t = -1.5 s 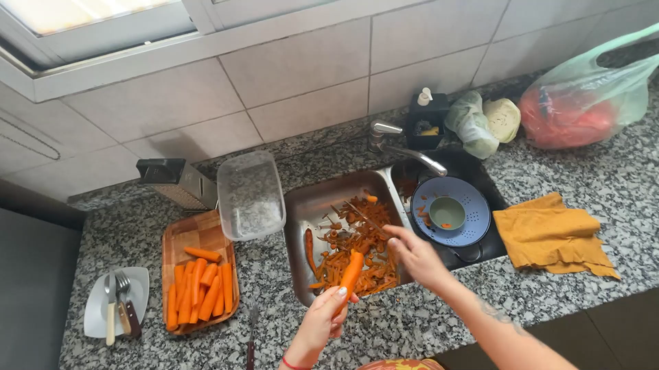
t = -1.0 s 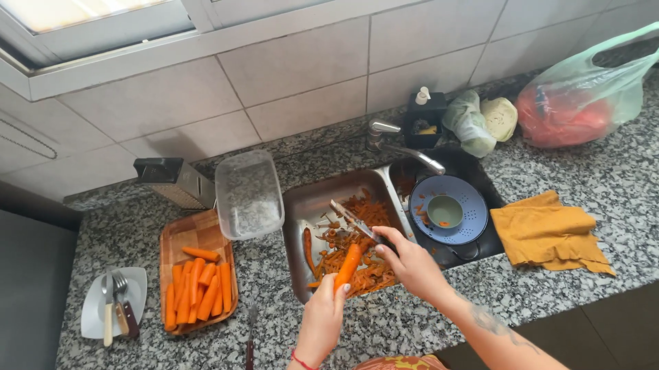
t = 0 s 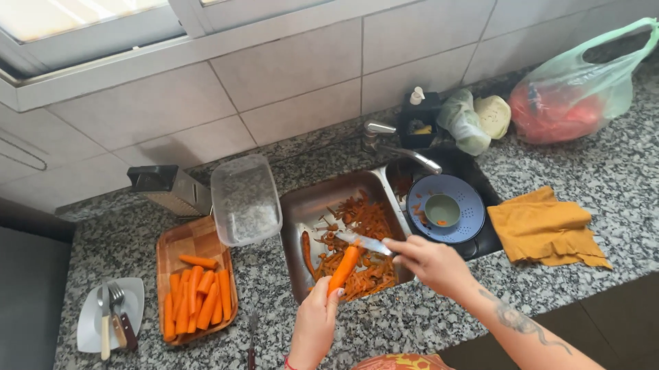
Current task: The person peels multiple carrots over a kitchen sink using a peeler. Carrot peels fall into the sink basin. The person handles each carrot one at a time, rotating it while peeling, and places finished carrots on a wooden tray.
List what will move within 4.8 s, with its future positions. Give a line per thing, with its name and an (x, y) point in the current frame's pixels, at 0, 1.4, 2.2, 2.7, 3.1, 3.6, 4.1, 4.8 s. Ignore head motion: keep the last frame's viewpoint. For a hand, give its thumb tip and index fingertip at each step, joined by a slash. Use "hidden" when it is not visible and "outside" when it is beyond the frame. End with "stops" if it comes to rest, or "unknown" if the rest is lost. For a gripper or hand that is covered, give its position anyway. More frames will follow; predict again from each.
metal peeler with black handle: (376, 247) (358, 275) (384, 233) (382, 239) (365, 216) (387, 229) (372, 245) (370, 253)
long thick carrot: (343, 271) (339, 263) (341, 268) (347, 268) (357, 270) (343, 261) (341, 268) (336, 275)
left hand: (338, 287)/(340, 285) (331, 277)/(349, 288) (333, 280)/(353, 291) (338, 281)/(353, 291) (356, 286)/(357, 303) (337, 281)/(350, 286) (337, 280)/(345, 295) (331, 279)/(348, 287)
right hand: (399, 258)/(386, 240) (387, 293)/(370, 268) (404, 251)/(395, 228) (401, 253)/(392, 234) (363, 236)/(367, 252) (406, 249)/(400, 226) (398, 263)/(384, 238) (394, 273)/(383, 246)

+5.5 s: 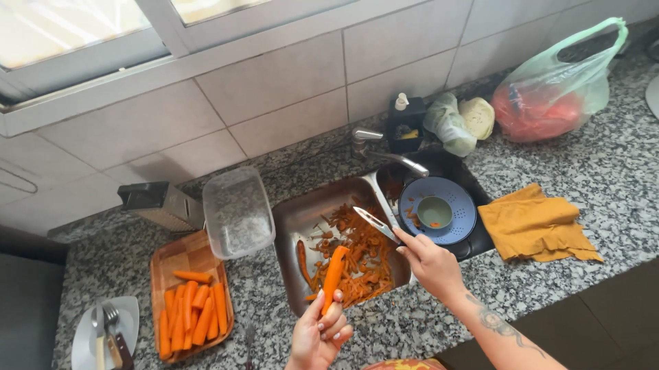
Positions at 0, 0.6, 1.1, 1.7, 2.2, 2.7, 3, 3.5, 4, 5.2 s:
metal peeler with black handle: (385, 229) (362, 269) (389, 240) (370, 226) (364, 242) (362, 243) (357, 239) (354, 241) (353, 244) (337, 248)
long thick carrot: (333, 279) (336, 277) (344, 279) (352, 284) (348, 286) (353, 280) (349, 276) (349, 276) (350, 277) (344, 266)
left hand: (322, 291)/(339, 297) (332, 297)/(345, 297) (336, 299)/(343, 291) (339, 299)/(356, 311) (341, 290)/(363, 292) (346, 291)/(355, 274) (343, 287)/(353, 270) (344, 284)/(356, 271) (347, 282)/(360, 275) (345, 274)/(344, 271)
right hand: (403, 250)/(397, 228) (390, 287)/(377, 261) (408, 257)/(398, 239) (365, 268)/(374, 254) (360, 277)/(378, 264) (361, 273)/(385, 260) (359, 261)/(380, 260) (358, 261)/(378, 260) (358, 267)/(382, 262) (347, 259)/(363, 276)

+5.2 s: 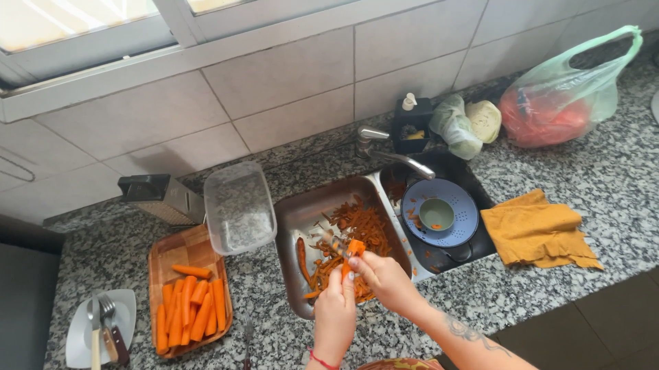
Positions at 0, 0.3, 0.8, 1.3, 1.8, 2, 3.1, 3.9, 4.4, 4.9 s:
metal peeler with black handle: (342, 249) (380, 212) (353, 245) (358, 236) (354, 246) (350, 247) (373, 220) (385, 222) (366, 254) (363, 257)
long thick carrot: (348, 267) (338, 262) (345, 273) (349, 267) (349, 272) (350, 271) (328, 264) (348, 286) (350, 284) (351, 291)
left hand: (349, 276)/(348, 272) (333, 268)/(351, 269) (347, 276)/(354, 265) (350, 276)/(361, 275) (352, 275)/(362, 284) (354, 276)/(360, 286) (324, 273)/(339, 279) (348, 296)/(348, 284) (340, 292)/(349, 284) (346, 297)/(351, 295)
right hand: (352, 261)/(367, 278) (379, 234)/(396, 226) (353, 268)/(376, 263) (356, 270)/(387, 253) (358, 264)/(378, 261) (359, 259)/(376, 263) (371, 240)/(380, 241) (379, 227)/(376, 232) (366, 272)/(383, 272) (370, 273)/(391, 270)

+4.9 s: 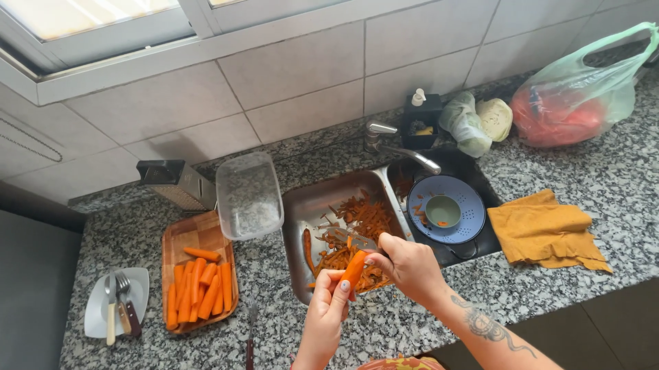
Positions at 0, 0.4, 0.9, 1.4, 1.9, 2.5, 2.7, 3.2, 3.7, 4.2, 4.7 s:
metal peeler with black handle: (364, 244) (387, 216) (356, 249) (389, 212) (382, 224) (398, 236) (419, 242) (391, 227) (358, 227) (372, 222) (363, 239)
long thick carrot: (351, 274) (345, 266) (345, 268) (337, 267) (214, 286) (165, 289) stops
short tapered carrot: hidden hidden hidden hidden hidden hidden hidden (357, 244) (336, 254) (336, 261) (341, 257)
left hand: (345, 280)/(351, 280) (344, 278)/(340, 266) (342, 286)/(330, 266) (331, 287)/(321, 271) (221, 289)/(206, 287) (372, 275)/(368, 267) (369, 256)/(362, 241) (357, 253)/(352, 246) (333, 264)/(325, 252) (323, 257)/(333, 248) (342, 269)/(341, 249)
right hand: (370, 259)/(392, 258) (389, 229)/(404, 246) (340, 287)/(354, 235) (396, 236)/(396, 209) (374, 242)/(397, 245) (409, 254)/(405, 240) (430, 263)/(424, 255) (393, 242)/(398, 247) (352, 260)/(368, 253) (365, 242)/(374, 243) (362, 268)/(370, 264)

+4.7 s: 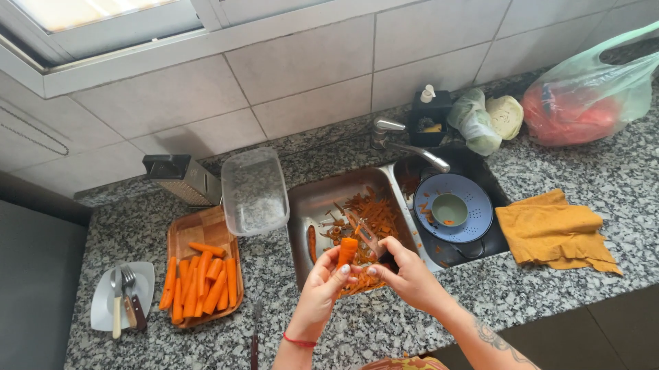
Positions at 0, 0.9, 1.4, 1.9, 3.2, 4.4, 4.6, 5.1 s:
metal peeler with black handle: (369, 237) (374, 254) (366, 255) (359, 259) (371, 225) (385, 225) (358, 267) (391, 214)
short tapered carrot: (346, 255) (367, 272) (348, 255) (343, 260) (344, 271) (341, 259) (344, 257) (347, 264)
left hand: (347, 267)/(346, 247) (358, 285)/(357, 276) (348, 267)/(354, 276) (344, 275)/(353, 276) (334, 278)/(353, 290) (339, 272)/(350, 284) (342, 272)/(355, 283) (341, 273)/(357, 287)
right hand: (367, 266)/(376, 262) (386, 274)/(386, 258) (387, 272)/(374, 239) (381, 272)/(367, 249) (378, 248)/(373, 234) (409, 245)/(399, 225) (386, 283)/(370, 262) (404, 230)/(399, 218)

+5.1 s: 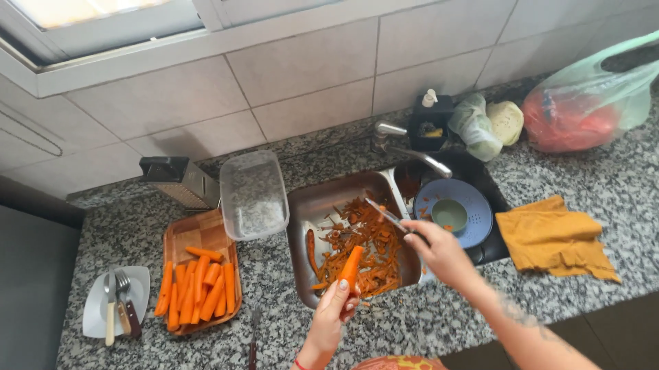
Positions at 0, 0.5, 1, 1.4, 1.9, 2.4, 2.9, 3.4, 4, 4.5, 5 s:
metal peeler with black handle: (394, 220) (360, 241) (372, 252) (358, 275) (379, 232) (369, 251) (359, 228) (360, 273) (357, 272) (381, 225) (382, 229)
left hand: (344, 279)/(359, 293) (361, 285)/(354, 299) (353, 285)/(351, 299) (348, 281)/(344, 286) (341, 275)/(351, 290) (343, 278)/(354, 272) (359, 282)/(359, 296) (347, 282)/(344, 286) (344, 278)/(353, 276) (342, 279)/(353, 292) (339, 281)/(353, 296)
right hand: (408, 236)/(402, 223) (366, 253)/(362, 243) (393, 263)/(384, 249) (382, 287)/(368, 270) (398, 248)/(391, 231) (386, 267)/(380, 250) (356, 251)/(355, 261) (382, 284)/(369, 265) (380, 281)/(365, 262) (398, 237)/(391, 224) (397, 240)/(392, 229)

